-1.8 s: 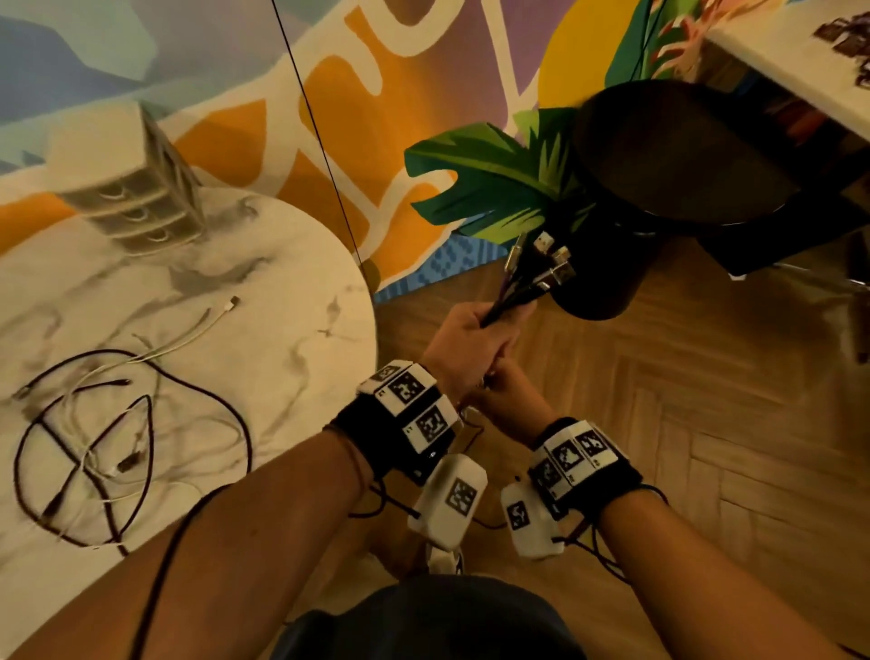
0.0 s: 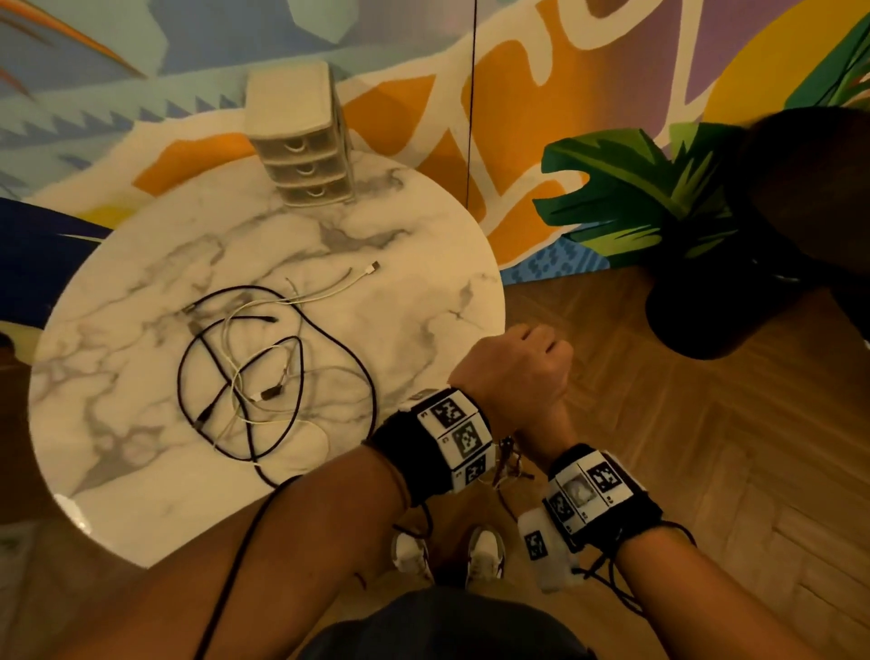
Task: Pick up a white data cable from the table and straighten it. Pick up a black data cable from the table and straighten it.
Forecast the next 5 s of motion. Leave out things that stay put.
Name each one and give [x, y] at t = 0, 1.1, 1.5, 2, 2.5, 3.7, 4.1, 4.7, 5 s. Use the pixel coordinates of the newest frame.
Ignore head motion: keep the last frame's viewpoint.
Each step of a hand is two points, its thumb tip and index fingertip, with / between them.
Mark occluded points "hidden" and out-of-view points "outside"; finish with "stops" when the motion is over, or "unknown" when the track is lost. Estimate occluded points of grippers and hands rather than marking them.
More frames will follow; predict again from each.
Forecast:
bundle of black and white cables: [508, 456] [420, 399] [449, 361] [445, 358] [463, 325] [445, 362] [418, 359] [518, 369] [536, 391]
long black data cable: [356, 365] [400, 420] [372, 392] [418, 496] [421, 370] [395, 521] [408, 516] [429, 414] [401, 391]
left hand: [547, 380]/[540, 376] [374, 475]/[365, 476] [194, 437]/[195, 430] [293, 446]/[299, 452] [300, 371]/[291, 386] [311, 340]/[328, 351] [384, 335]/[397, 343] [454, 475]/[451, 504] [311, 404]/[312, 429]
right hand: [499, 393]/[495, 378] [395, 381]/[389, 414] [432, 333]/[414, 359] [430, 331]/[406, 355] [435, 302]/[406, 325] [414, 359]/[393, 388] [379, 367]/[372, 386] [530, 299]/[515, 349] [579, 314]/[563, 363]

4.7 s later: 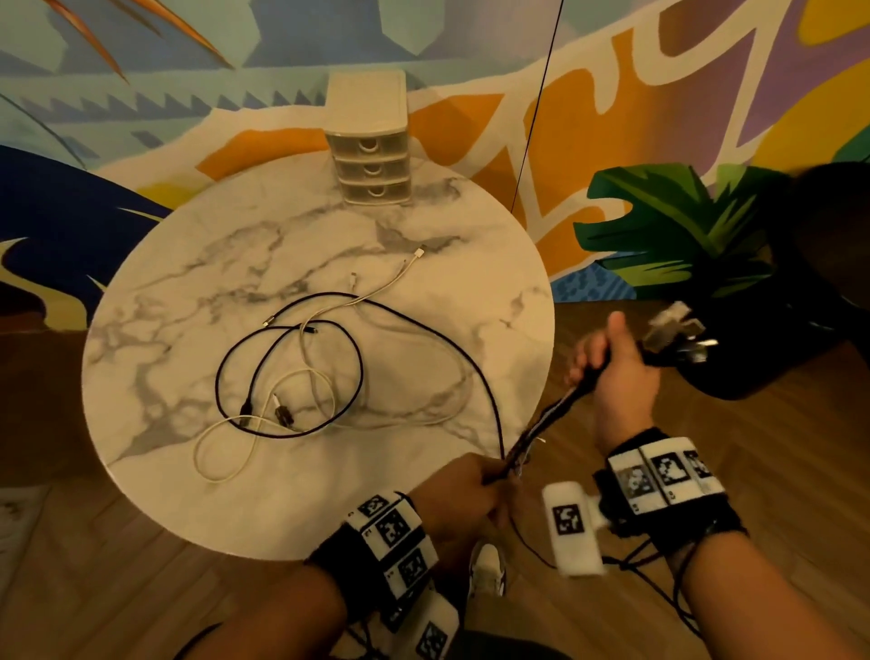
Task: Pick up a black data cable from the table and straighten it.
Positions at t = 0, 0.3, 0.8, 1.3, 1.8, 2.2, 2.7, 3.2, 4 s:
bundle of black and white cables: [598, 378] [610, 403] [557, 391] [609, 397] [564, 403] [580, 388] [693, 387] [765, 401] [867, 372]
long black data cable: [492, 415] [460, 392] [429, 375] [492, 322] [496, 361] [455, 370] [526, 403] [679, 396] hidden
left hand: [520, 477]/[517, 505] [371, 394]/[371, 418] [531, 408]/[531, 399] [446, 352]/[431, 368] [489, 396]/[471, 400] [364, 346]/[367, 343] [425, 452]/[388, 452] [678, 398]/[673, 425] [822, 406]/[848, 406]
right hand: [615, 312]/[600, 357] [660, 332]/[644, 376] [519, 371]/[491, 384] [595, 361]/[539, 369] [534, 374]/[503, 386] [548, 368]/[529, 410] [670, 345]/[660, 373] [731, 359]/[730, 423] [834, 320]/[777, 352]

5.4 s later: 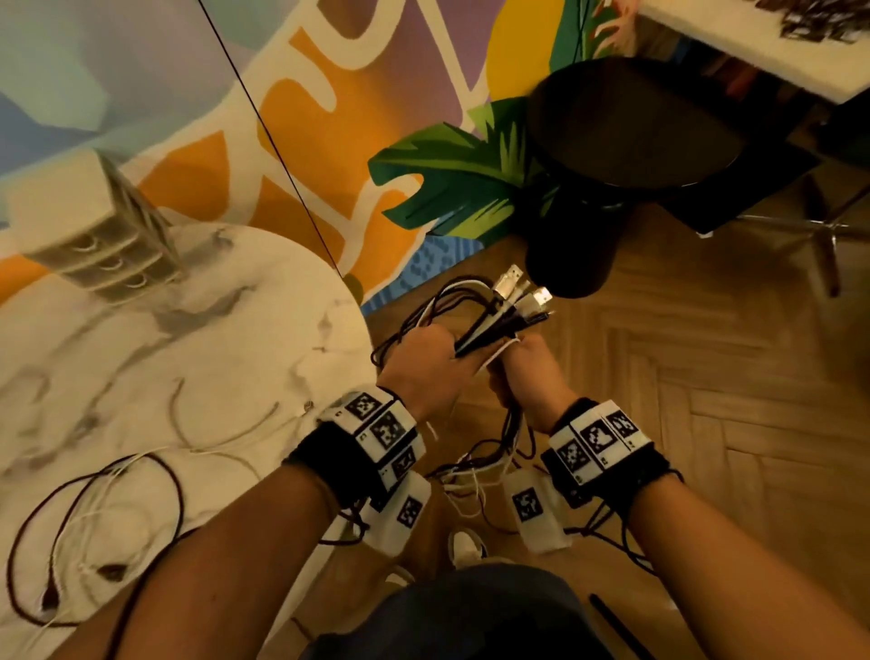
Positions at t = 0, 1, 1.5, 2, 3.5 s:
bundle of black and white cables: [476, 333] [453, 302] [458, 280] [419, 221] [436, 311]
left hand: [507, 337]/[469, 366] [479, 310]/[472, 333] [459, 201]/[456, 232] [411, 119]/[417, 150] [439, 212]/[414, 252]
right hand: [492, 342]/[487, 367] [436, 353]/[436, 353] [517, 402]/[530, 415] [530, 384]/[540, 406] [534, 377]/[545, 398]

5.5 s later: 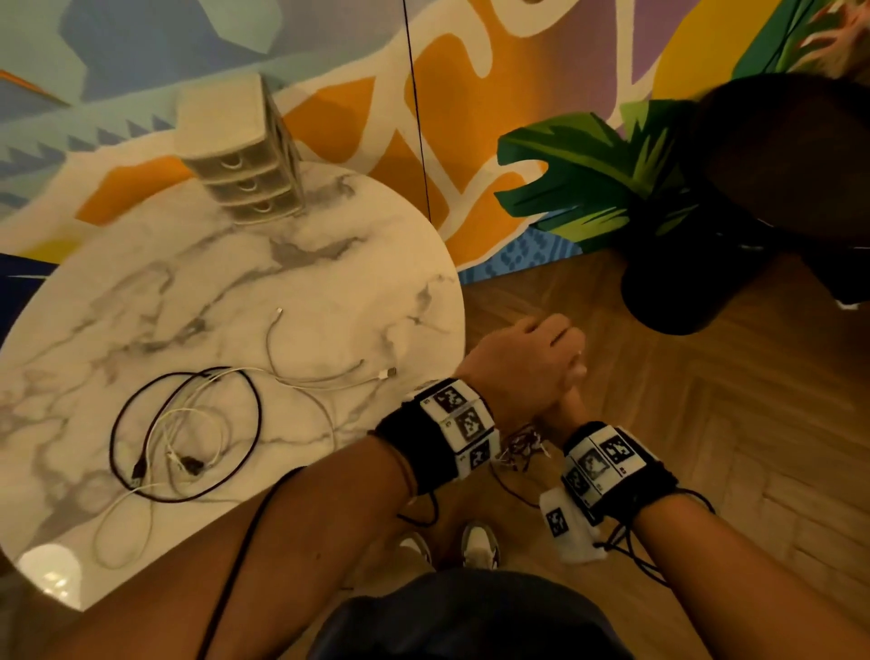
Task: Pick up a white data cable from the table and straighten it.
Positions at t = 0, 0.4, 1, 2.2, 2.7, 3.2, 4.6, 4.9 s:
bundle of black and white cables: [519, 446] [510, 382] [449, 377] [433, 340] [500, 361] [385, 340] [370, 286] [376, 287]
white data cable with white plug: [224, 374] [224, 374] [312, 405] [343, 427] [337, 375] [318, 315] [303, 340] [330, 344]
white data cable with brown plug: [183, 465] [183, 465] [183, 465] [183, 465] [183, 465] [183, 465] [183, 465] [321, 390]
left hand: [576, 369]/[569, 347] [384, 400]/[383, 380] [375, 339]/[375, 343] [330, 438]/[330, 446] [228, 370]/[231, 371] [305, 365]/[318, 359] [188, 359]/[198, 348] [317, 377]/[316, 380]

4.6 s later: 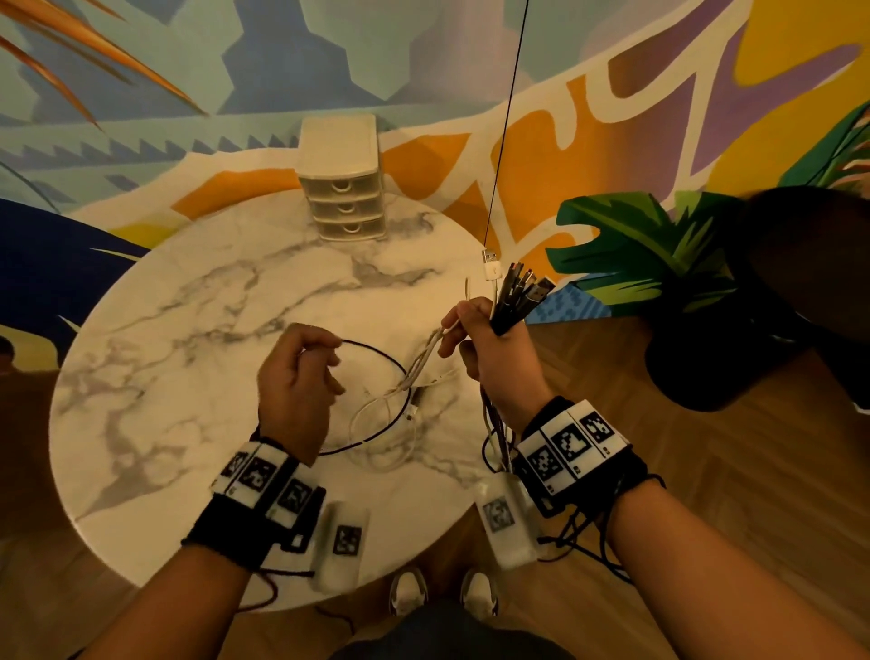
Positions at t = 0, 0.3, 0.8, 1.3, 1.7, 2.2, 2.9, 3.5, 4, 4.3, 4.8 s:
bundle of black and white cables: [506, 320] [511, 321] [553, 324] [560, 323] [559, 318] [546, 328] [571, 329] [578, 330] [575, 350] [569, 360] [559, 370]
white data cable with white plug: [424, 357] [433, 363] [448, 338] [425, 335] [449, 354] [445, 361] [452, 328] [470, 333] [466, 369] [462, 383] [465, 389]
short black data cable: [381, 388] [381, 388] [381, 388] [381, 388] [381, 388] [322, 369] [302, 364] [281, 385] stops
white data cable with brown plug: [387, 415] [404, 404] [388, 391] [333, 366] [367, 391] [349, 350] [322, 349] [308, 409] [306, 423] [305, 408] [298, 399]
left hand: [326, 356]/[344, 347] [407, 392]/[406, 394] [366, 377]/[362, 381] [305, 373]/[288, 366] [359, 413]/[341, 419] [335, 312]/[353, 320] [280, 362]/[274, 349] [308, 397]/[300, 370] [306, 438]/[286, 411] [332, 429]/[310, 437] [323, 405]/[330, 413]
right hand: [466, 302]/[447, 326] [476, 303]/[458, 328] [524, 299]/[504, 321] [543, 288]/[524, 306] [543, 289]/[521, 306] [525, 303]/[506, 318] [554, 302]/[533, 313] [558, 306]/[542, 315] [555, 327]/[538, 338] [548, 339]/[531, 350] [541, 349]/[521, 363]

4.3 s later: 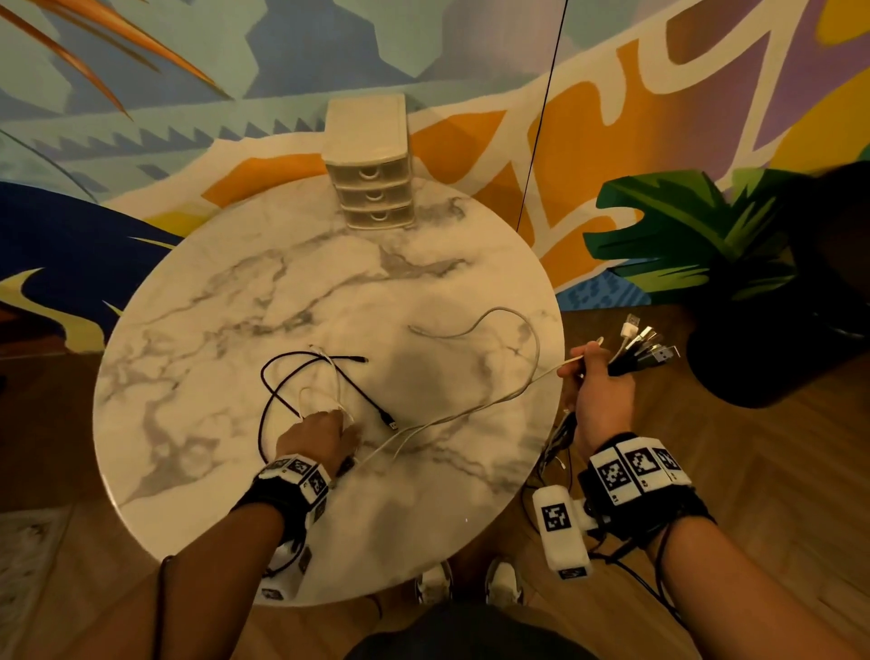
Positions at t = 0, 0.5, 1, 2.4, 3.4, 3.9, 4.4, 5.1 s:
bundle of black and white cables: [614, 367] [604, 377] [592, 369] [682, 366] [723, 383] [536, 384] [625, 340] [657, 357]
white data cable with white plug: [496, 388] [499, 394] [483, 411] [545, 393] [520, 398] [598, 420] [448, 334] [456, 395]
white data cable with brown plug: [333, 408] [325, 402] [336, 375] [412, 416] stops
left hand: [360, 427]/[338, 434] [351, 404]/[358, 413] [387, 373]/[390, 370] [484, 421]/[480, 427] [387, 328]/[371, 356] [476, 405]/[461, 407] [351, 346]/[340, 339] [303, 364]/[306, 367]
right hand: [592, 343]/[573, 355] [583, 354]/[561, 369] [561, 349]/[544, 365] [650, 331]/[626, 350] [706, 348]/[682, 379] [496, 370]/[485, 416] [586, 317]/[570, 340] [632, 322]/[592, 332]

